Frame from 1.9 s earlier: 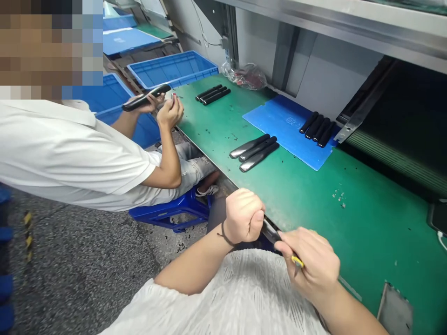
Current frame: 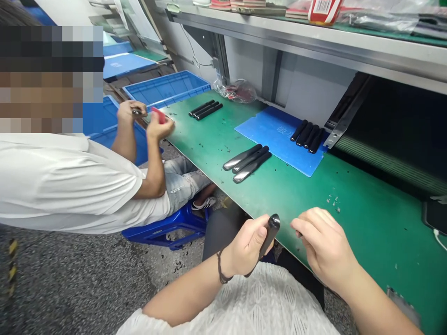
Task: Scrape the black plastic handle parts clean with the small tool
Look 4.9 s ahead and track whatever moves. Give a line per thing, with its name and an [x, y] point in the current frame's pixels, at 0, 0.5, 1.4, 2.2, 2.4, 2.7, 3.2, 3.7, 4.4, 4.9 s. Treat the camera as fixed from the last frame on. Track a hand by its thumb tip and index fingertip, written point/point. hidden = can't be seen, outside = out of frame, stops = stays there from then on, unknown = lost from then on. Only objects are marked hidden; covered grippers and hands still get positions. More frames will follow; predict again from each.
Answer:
yellow utility knife: [300, 233] [316, 227] [324, 237] [319, 243] [313, 245] [313, 249] [333, 259] [281, 256] [328, 235] [319, 235]
black plastic handle: [267, 237] [275, 243] [267, 252] [269, 228] [264, 218] [257, 210] [244, 205] [257, 242] [267, 241] [255, 223]
left hand: [266, 228]/[268, 243] [271, 244]/[264, 253] [268, 215]/[271, 239] [266, 187]/[270, 214] [259, 176]/[264, 203] [245, 172]/[255, 191] [238, 184]/[250, 198] [248, 234]/[252, 242] [257, 234]/[260, 241] [245, 209]/[256, 227]
right hand: [302, 227]/[291, 231] [272, 252]/[298, 243] [266, 254]/[284, 244] [261, 262]/[282, 255] [253, 276]/[277, 260] [255, 260]/[276, 260] [303, 245]/[276, 226] [263, 279]/[286, 260] [267, 261]/[284, 254] [275, 247]/[279, 251]

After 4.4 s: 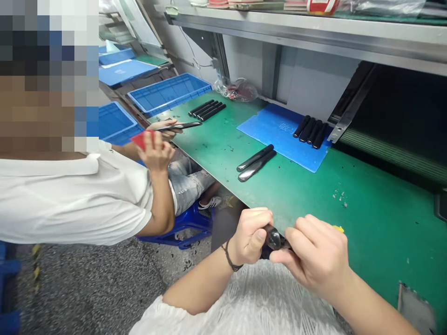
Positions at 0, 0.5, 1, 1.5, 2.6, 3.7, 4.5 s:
yellow utility knife: [335, 230] [327, 230] [304, 251] [292, 258] [348, 254] [360, 244] [360, 244]
black plastic handle: [272, 237] [260, 220] [272, 220] [262, 227] [269, 234] [280, 232] [281, 223]
left hand: [263, 230]/[265, 238] [249, 206]/[261, 223] [258, 196]/[247, 183] [270, 229]/[267, 237] [271, 219]/[266, 236] [283, 211]/[271, 232] [277, 204]/[269, 226]
right hand: [274, 257]/[291, 250] [281, 243]/[285, 248] [285, 242]/[284, 239] [287, 267]/[287, 255] [274, 261]/[292, 257] [280, 241]/[302, 240] [282, 233]/[304, 235]

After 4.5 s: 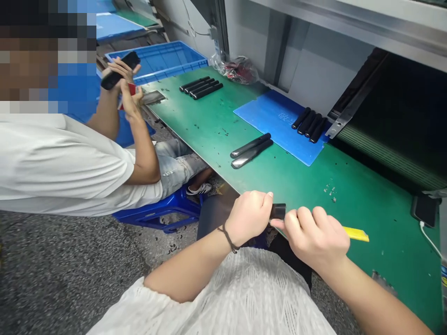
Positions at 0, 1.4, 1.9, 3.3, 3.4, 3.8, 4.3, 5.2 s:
yellow utility knife: [349, 234] [328, 244] [271, 248] [301, 221] [300, 223] [297, 233] [316, 220] [386, 227]
black plastic handle: [274, 211] [249, 225] [252, 227] [254, 216] [255, 216] [252, 222] [284, 240] [287, 251]
left hand: [271, 193]/[262, 213] [246, 208]/[250, 223] [247, 213]/[250, 227] [255, 213]/[255, 223] [255, 211]/[254, 222] [264, 203]/[253, 226] [286, 222]/[295, 230] [295, 223]/[296, 243]
right hand: [274, 221]/[296, 224] [253, 257]/[272, 265] [259, 254]/[267, 251] [280, 218]/[281, 227] [280, 222]/[279, 226] [279, 230]/[275, 226] [306, 218]/[302, 216] [300, 221]/[323, 235]

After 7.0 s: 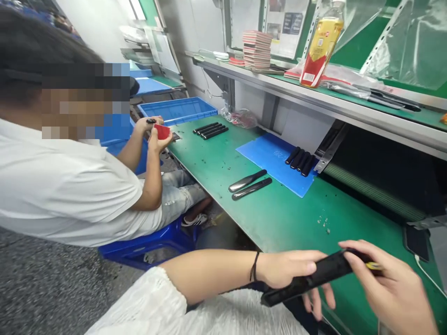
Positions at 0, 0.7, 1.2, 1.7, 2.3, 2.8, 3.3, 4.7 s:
yellow utility knife: [373, 266] [271, 283] [259, 274] [250, 263] [265, 251] [316, 223] [313, 233] [289, 263]
black plastic handle: [314, 276] [223, 251] [231, 233] [235, 233] [225, 239] [247, 253] [251, 252] [242, 226]
left hand: [320, 269]/[342, 282] [222, 226]/[241, 221] [223, 210]/[239, 202] [228, 222]/[244, 211] [232, 223]/[234, 214] [245, 235]/[255, 220] [252, 229]/[261, 217] [239, 201]/[247, 199]
right hand: [346, 256]/[345, 248] [256, 267]/[251, 264] [234, 291]/[229, 292] [242, 254]/[234, 255] [253, 257]/[254, 243] [256, 238]/[279, 228] [253, 241]/[278, 238] [230, 283]/[254, 278]

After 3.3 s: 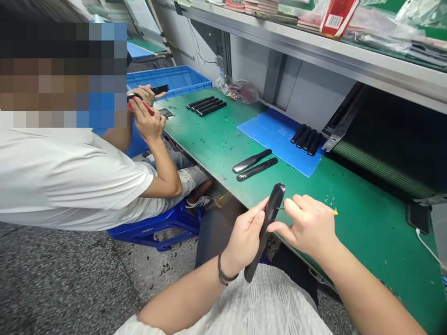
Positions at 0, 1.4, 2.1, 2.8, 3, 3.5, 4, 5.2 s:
yellow utility knife: [332, 212] [303, 241] [269, 238] [276, 225] [316, 251] [264, 252] [305, 230] [327, 224]
black plastic handle: [265, 232] [253, 206] [234, 199] [244, 231] [240, 230] [248, 254] [249, 247] [262, 255]
left hand: [266, 209]/[273, 198] [249, 181]/[256, 179] [230, 180]/[233, 181] [241, 218]/[243, 231] [235, 216]/[237, 231] [248, 237]/[248, 246] [245, 230]/[248, 242] [266, 224]/[264, 245]
right hand: [268, 222]/[291, 218] [245, 261]/[267, 255] [259, 241]/[257, 216] [272, 231]/[265, 225] [290, 239]/[268, 212] [242, 286]/[263, 256] [244, 268]/[266, 252] [268, 240]/[287, 239]

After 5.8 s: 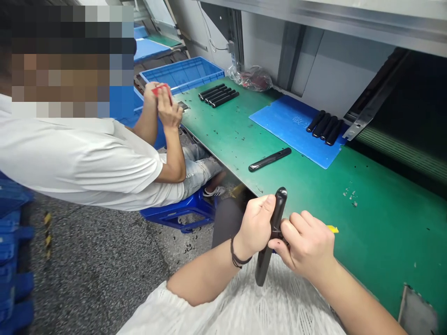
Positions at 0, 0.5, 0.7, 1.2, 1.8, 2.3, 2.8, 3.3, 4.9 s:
yellow utility knife: [330, 229] [322, 233] [320, 235] [279, 224] [312, 233] [314, 241] [341, 261] [323, 249] outside
black plastic handle: [271, 236] [264, 227] [261, 223] [261, 223] [254, 209] [251, 200] [245, 192] [295, 159] [279, 132]
left hand: [273, 192]/[272, 217] [265, 180]/[274, 207] [261, 176]/[269, 203] [262, 174]/[270, 201] [257, 162]/[264, 187] [243, 156]/[254, 173] [231, 154]/[244, 169] [300, 166]/[295, 162] [322, 205]/[347, 194]
right hand: [269, 241]/[286, 238] [268, 242]/[284, 244] [265, 246]/[281, 248] [261, 244]/[276, 225] [254, 260]/[276, 251] [259, 249]/[273, 251] [311, 247]/[279, 220] [319, 245]/[314, 235] outside

